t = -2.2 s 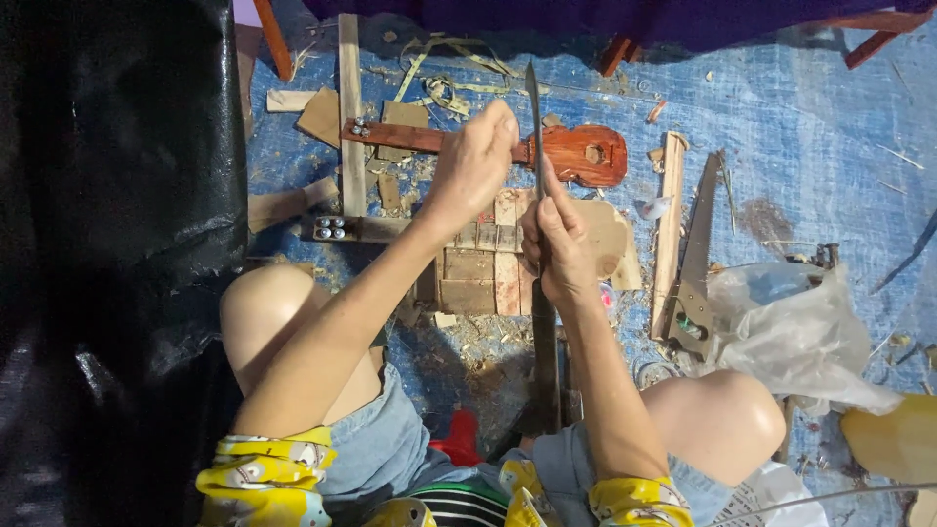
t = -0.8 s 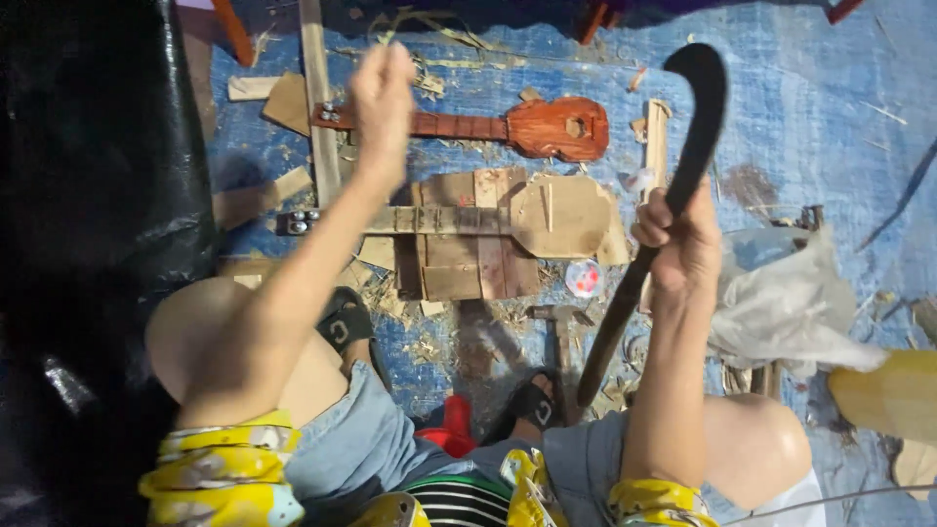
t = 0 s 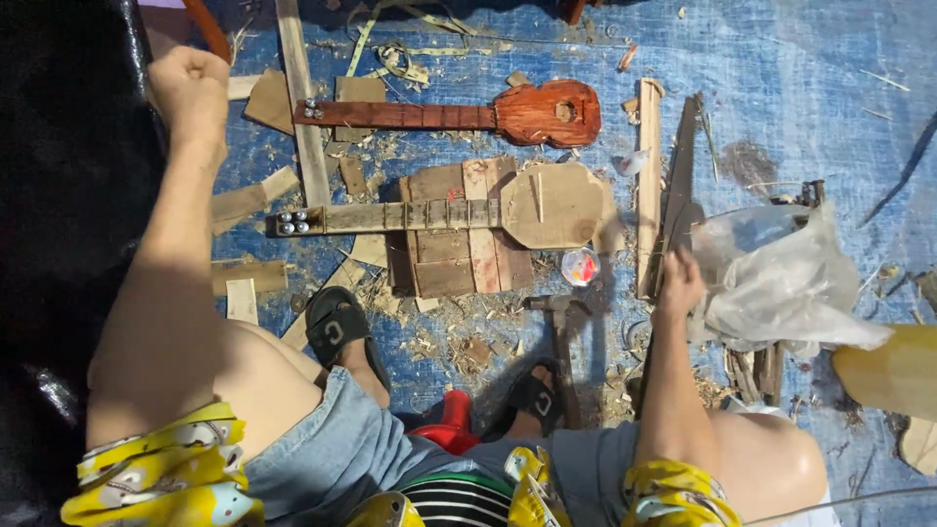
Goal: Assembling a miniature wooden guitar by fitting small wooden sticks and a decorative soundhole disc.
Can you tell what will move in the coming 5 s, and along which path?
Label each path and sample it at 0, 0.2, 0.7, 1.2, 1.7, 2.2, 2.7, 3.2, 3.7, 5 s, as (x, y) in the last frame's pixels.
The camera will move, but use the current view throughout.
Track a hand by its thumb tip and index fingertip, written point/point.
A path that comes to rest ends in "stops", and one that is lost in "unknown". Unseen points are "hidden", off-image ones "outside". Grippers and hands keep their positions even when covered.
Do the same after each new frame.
hooked machete with long handle: (663, 307) (651, 331) (645, 337) (636, 323) stops
small pale wooden stick: (539, 198) (539, 198) (539, 198) (539, 198) (539, 198) (507, 174) (498, 136) (518, 172) (545, 154) (652, 119)
left hand: (213, 79)/(225, 72) (164, 48)/(175, 41) outside/(56, 3) outside/(91, 7) (195, 92)/(169, 33) (489, 151)/(489, 136) (459, 145)/(471, 147) (487, 168)/(500, 165) (517, 181)/(530, 133) (475, 262)/(475, 288)
right hand: (667, 257)/(680, 248) (662, 289)/(672, 288) (656, 294)/(671, 297) (655, 224)/(640, 219) (550, 191)/(557, 198) (505, 168)/(513, 171) (476, 210)/(522, 108) (536, 170)/(538, 159) (556, 165)/(559, 173) (676, 144)/(678, 154)

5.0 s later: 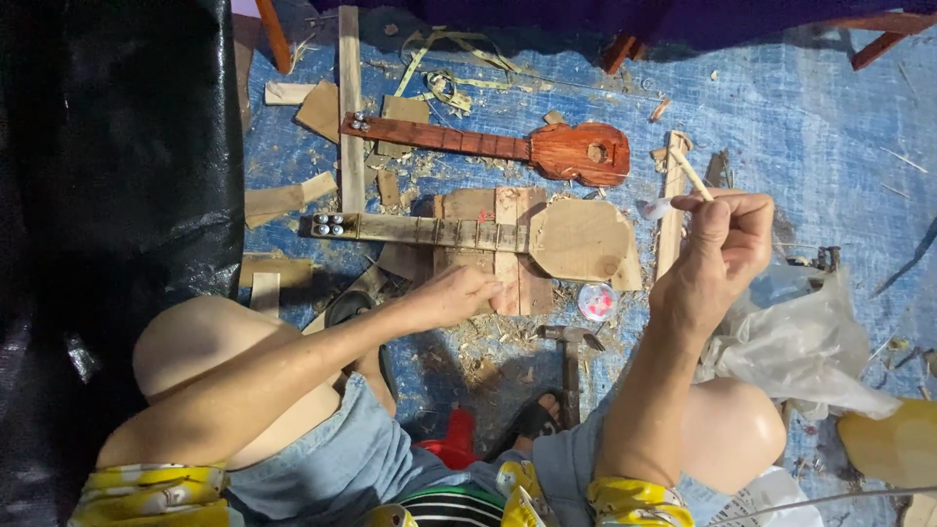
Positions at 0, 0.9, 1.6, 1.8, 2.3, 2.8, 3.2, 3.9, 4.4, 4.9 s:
small pale wooden stick: (693, 176) (606, 193) (572, 145) (535, 89) (541, 142) (587, 191) (571, 160) (532, 118) (496, 74) (427, 18)
left hand: (499, 288)/(495, 313) (542, 183)/(547, 133) (542, 152)/(559, 176) (509, 115)/(522, 122) (510, 136)/(502, 152) (561, 200)/(566, 202) (542, 177)/(555, 178) (511, 147)/(507, 150) (476, 99)/(482, 97) (414, 34)/(421, 26)
right hand: (716, 201)/(714, 210) (636, 208)/(642, 212) (586, 219)/(567, 241) (574, 227)/(566, 248) (585, 212)/(607, 159) (543, 237)/(543, 170) (571, 224)/(544, 239) (561, 242)/(548, 255) (570, 247)/(556, 258) (561, 243)/(548, 254)

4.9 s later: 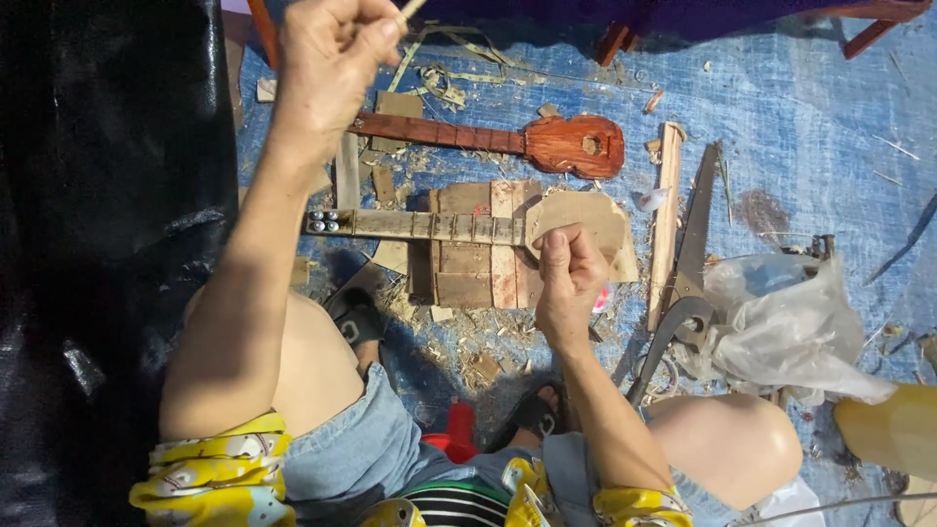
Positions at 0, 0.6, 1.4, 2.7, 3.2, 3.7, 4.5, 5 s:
small pale wooden stick: (410, 10) (407, 17) (447, 72) (446, 50) (455, 54) (480, 83) (417, 102) (422, 118)
left hand: (398, 27)/(405, 19) (394, 35)/(402, 38) (426, 87)/(424, 95) (431, 66)/(429, 65) (436, 66)/(428, 68) (465, 90)/(460, 93) (405, 110)/(400, 108) (402, 124)/(401, 128)
right hand: (552, 235)/(539, 248) (518, 244)/(509, 257) (511, 252)/(503, 263) (498, 263)/(494, 277) (494, 265)/(490, 278) (488, 271)/(483, 285) (664, 357)/(671, 350) (565, 298)/(607, 274)

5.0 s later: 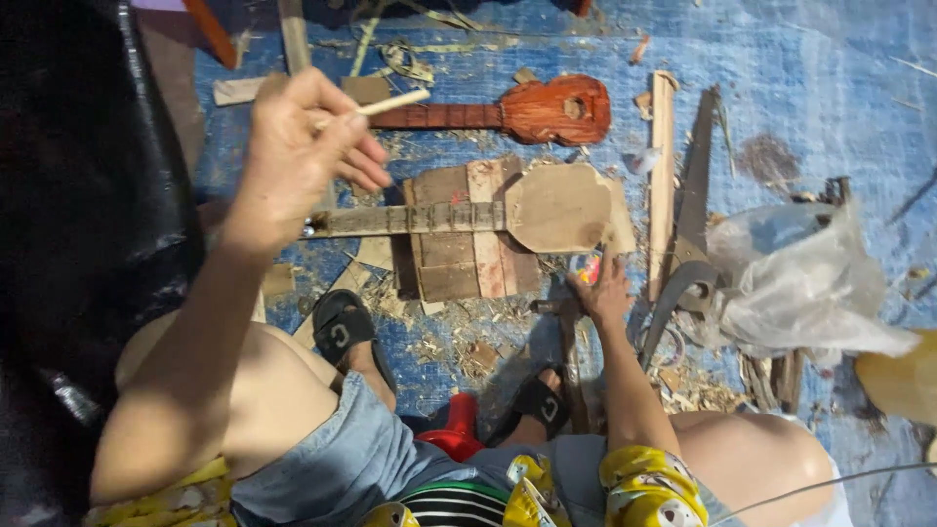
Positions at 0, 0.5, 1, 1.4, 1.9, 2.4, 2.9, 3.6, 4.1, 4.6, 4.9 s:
small pale wooden stick: (378, 107) (374, 118) (389, 129) (397, 139) (423, 137) (428, 142) (421, 149) (432, 149) (432, 152) (465, 193) (492, 195)
round clear plastic spool with shiny label: (587, 269) (623, 253) (557, 198) (535, 213) (535, 213) (535, 213) (535, 213) (535, 213) (535, 213) (535, 213) (523, 210)
left hand: (357, 116)/(356, 120) (358, 128)/(355, 129) (377, 139)/(372, 140) (381, 140)/(385, 145) (409, 140)/(412, 144) (415, 146)/(418, 153) (407, 151)/(410, 156) (421, 152)/(422, 157) (421, 153)/(423, 161) (467, 194)/(469, 200) (482, 198)/(483, 174)
right hand: (567, 276)/(609, 247) (613, 251)/(668, 252) (542, 212)/(601, 179) (589, 197)/(607, 189) (585, 222)/(590, 217) (602, 208)/(654, 200) (631, 224)/(629, 223) (581, 223)/(594, 222) (567, 220)/(573, 210) (591, 191)/(593, 177) (518, 238)/(552, 165)

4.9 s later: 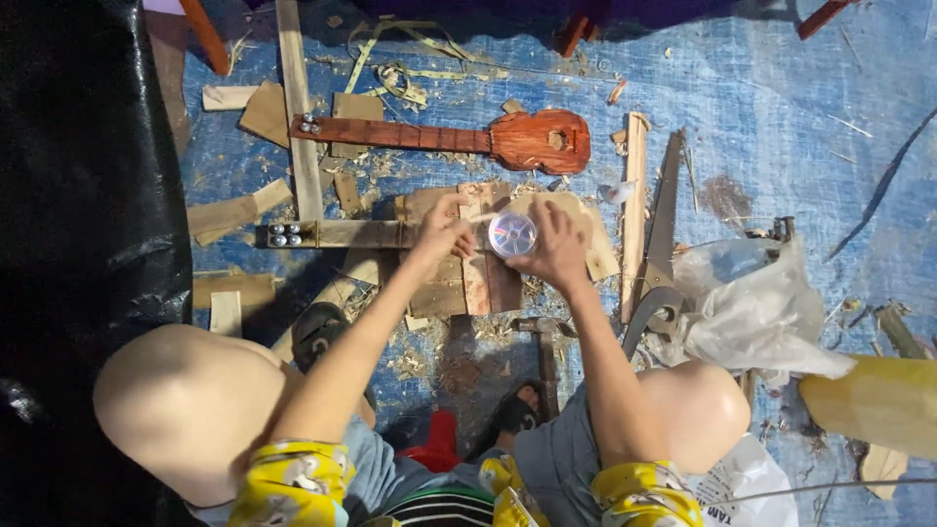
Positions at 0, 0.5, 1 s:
round clear plastic spool with shiny label: (512, 236) (506, 202) (498, 163)
left hand: (468, 221)/(469, 198) (495, 208)/(477, 218) (468, 155)/(458, 167)
right hand: (501, 260)/(534, 192) (482, 231)/(523, 163) (562, 208)/(550, 199)

